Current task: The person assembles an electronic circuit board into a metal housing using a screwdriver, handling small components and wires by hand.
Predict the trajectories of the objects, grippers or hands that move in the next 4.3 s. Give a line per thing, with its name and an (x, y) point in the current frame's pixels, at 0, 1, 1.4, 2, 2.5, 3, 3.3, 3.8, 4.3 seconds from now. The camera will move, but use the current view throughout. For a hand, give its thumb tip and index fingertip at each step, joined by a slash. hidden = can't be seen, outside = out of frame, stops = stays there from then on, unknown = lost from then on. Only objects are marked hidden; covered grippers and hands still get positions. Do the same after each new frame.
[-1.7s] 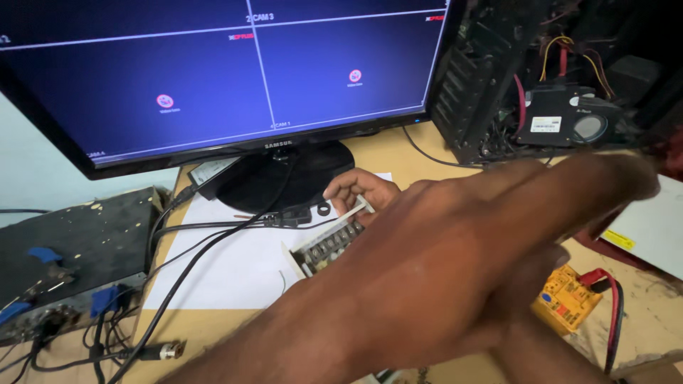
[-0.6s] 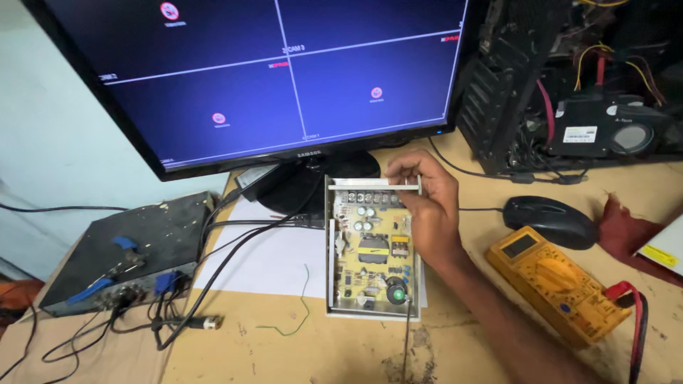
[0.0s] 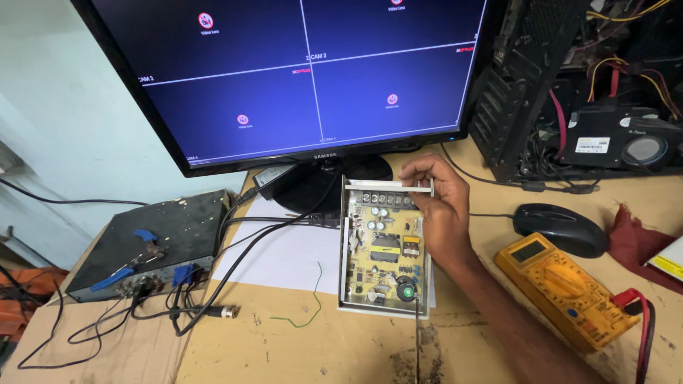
metal power supply housing with circuit board: (385, 249) (385, 250) (385, 249) (379, 249) (371, 254) (371, 260) (373, 258) (377, 263) (380, 264)
long screwdriver with amber and black handle: (417, 347) (229, 379) (235, 365) (214, 356) (216, 305) (218, 257) (232, 248) (240, 246) (245, 245)
left hand: (315, 363)/(309, 329) (341, 337)/(352, 286) (344, 323)/(348, 295) (345, 313)/(350, 264) (346, 181)/(343, 161) (334, 206)/(345, 194) (337, 208)/(348, 194) (345, 214)/(352, 192) (345, 218)/(352, 193)
right hand: (414, 198)/(405, 178) (414, 200)/(407, 177) (412, 197)/(409, 172) (409, 188)/(407, 168) (435, 168)/(414, 160) (445, 171)/(421, 148) (448, 158)/(416, 142) (430, 166)/(415, 148) (406, 184)/(415, 147)

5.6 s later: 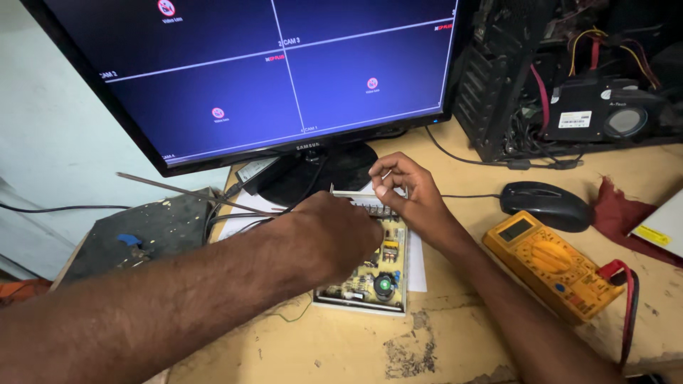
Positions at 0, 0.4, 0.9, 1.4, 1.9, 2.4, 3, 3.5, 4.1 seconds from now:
metal power supply housing with circuit board: (371, 256) (365, 256) (361, 252) (360, 252) (366, 253) (356, 245) (350, 237) stops
long screwdriver with amber and black handle: (219, 201) (219, 218) (213, 227) (218, 230) (223, 233) (227, 236) (207, 309) (207, 307) (212, 304)
left hand: (328, 276)/(346, 250) (338, 251)/(348, 238) (316, 252)/(314, 247) (327, 273)/(332, 223) (338, 260)/(329, 224) (321, 265)/(310, 224) (308, 269)/(303, 226) (314, 268)/(309, 249) (307, 272)/(308, 247)
right hand: (374, 192)/(371, 175) (375, 190)/(373, 178) (376, 190)/(374, 181) (375, 191)/(373, 183) (378, 194)/(374, 185) (370, 197)/(371, 186) (372, 181)/(361, 165) (373, 178)/(367, 176) (384, 166)/(373, 164)

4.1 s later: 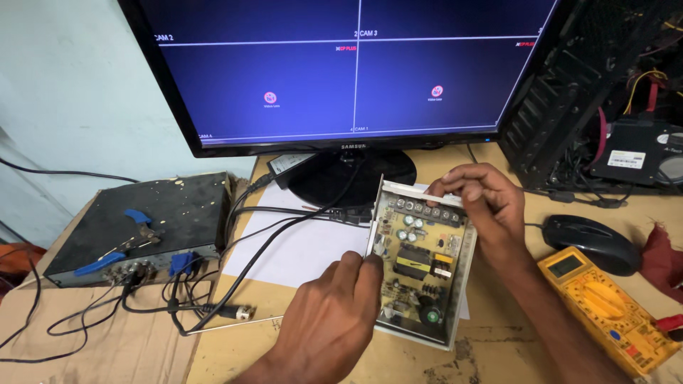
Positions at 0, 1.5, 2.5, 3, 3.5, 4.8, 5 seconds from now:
long screwdriver with amber and black handle: (256, 320) (257, 323) (249, 319) (248, 263) (247, 162) (229, 214) (104, 242)
left hand: (363, 294)/(367, 266) (366, 305)/(366, 287) (369, 286)/(358, 277) (286, 217)/(291, 165) (262, 150)/(218, 101) (58, 181)/(217, 160) (228, 162)/(272, 139)
right hand: (469, 188)/(447, 181) (521, 172)/(443, 150) (434, 207)/(426, 181) (436, 209)/(431, 186) (440, 209)/(435, 190) (448, 216)/(443, 199) (449, 219)/(441, 201)

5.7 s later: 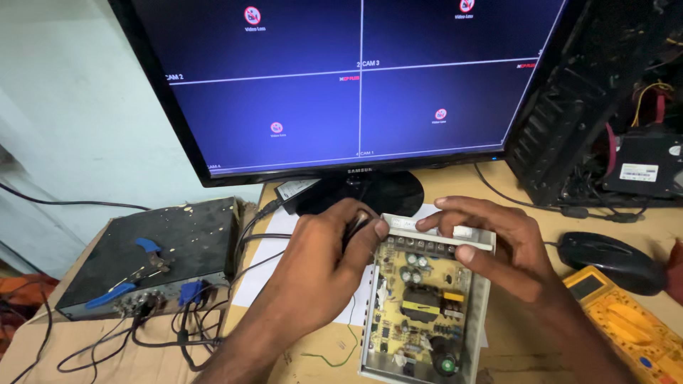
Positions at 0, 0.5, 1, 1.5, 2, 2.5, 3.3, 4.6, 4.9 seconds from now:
metal power supply housing with circuit board: (427, 305) (425, 305) (423, 297) (425, 287) (424, 287) (423, 277) (420, 283) (427, 289) (427, 295)
long screwdriver with amber and black handle: (355, 225) (358, 225) (334, 193) (382, 348) (460, 377) (466, 365) hidden (323, 323) (329, 315)
left hand: (382, 222)/(374, 235) (378, 223)/(373, 236) (334, 206)/(336, 151) (339, 266)/(342, 224) (442, 329)/(482, 355) (467, 353)/(463, 313) (467, 331)/(493, 362) (425, 365)/(444, 351) (434, 371)/(444, 358)
right hand: (462, 252)/(438, 206) (517, 238)/(445, 178) (463, 230)/(441, 179) (457, 227)/(434, 190) (454, 231)/(431, 198) (453, 231)/(429, 201) (451, 231)/(426, 202) (452, 231)/(428, 204) (452, 227)/(429, 207)

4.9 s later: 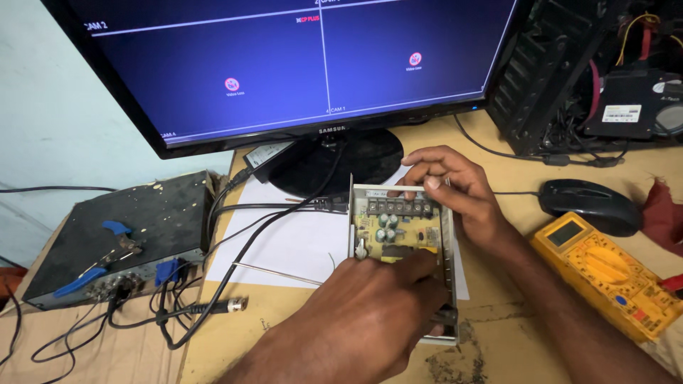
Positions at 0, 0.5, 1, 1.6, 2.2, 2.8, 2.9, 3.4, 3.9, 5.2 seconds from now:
metal power supply housing with circuit board: (403, 252) (402, 251) (401, 252) (413, 251) (394, 268) (398, 264) (409, 251) (401, 257) (403, 253) (402, 262)
long screwdriver with amber and black handle: (301, 279) (300, 281) (303, 285) (293, 269) (185, 198) (213, 204) (328, 258) (392, 327) hidden (449, 329)
left hand: (411, 326)/(420, 312) (393, 323)/(417, 314) (410, 315)/(405, 317) (408, 289)/(433, 256) (250, 177)/(227, 137) (240, 229)/(211, 188) (311, 264)/(249, 193) (346, 268)/(416, 309) (433, 309)/(423, 302) (445, 326)/(445, 317)
right hand: (429, 180)/(405, 161) (429, 181)/(409, 161) (433, 185)/(413, 162) (436, 185)/(417, 170) (428, 186)/(411, 175) (430, 182)/(415, 173) stops

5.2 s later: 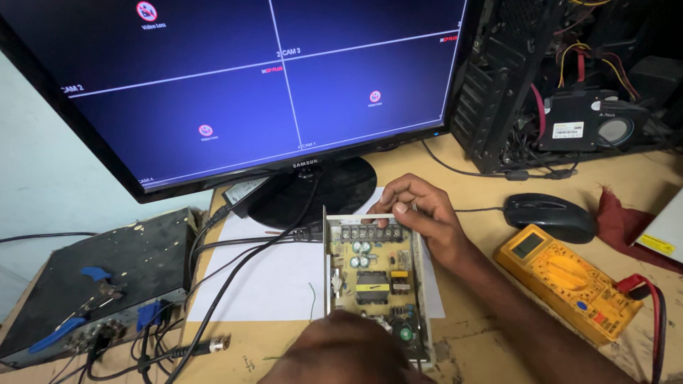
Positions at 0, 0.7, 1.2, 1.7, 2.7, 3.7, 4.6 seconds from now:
metal power supply housing with circuit board: (376, 288) (376, 289) (375, 288) (375, 271) (375, 283) (376, 285) (379, 291)
long screwdriver with amber and black handle: (418, 352) (421, 367) (418, 362) outside hidden outside outside
left hand: (413, 350)/(414, 340) (424, 357)/(424, 351) outside/(423, 380) outside outside outside/(457, 378) outside/(306, 279)
right hand: (398, 208)/(384, 201) (398, 210)/(385, 202) (396, 206)/(384, 202) (397, 207)/(383, 202) (397, 207)/(384, 202) (396, 205)/(384, 200) (405, 204)/(397, 205)

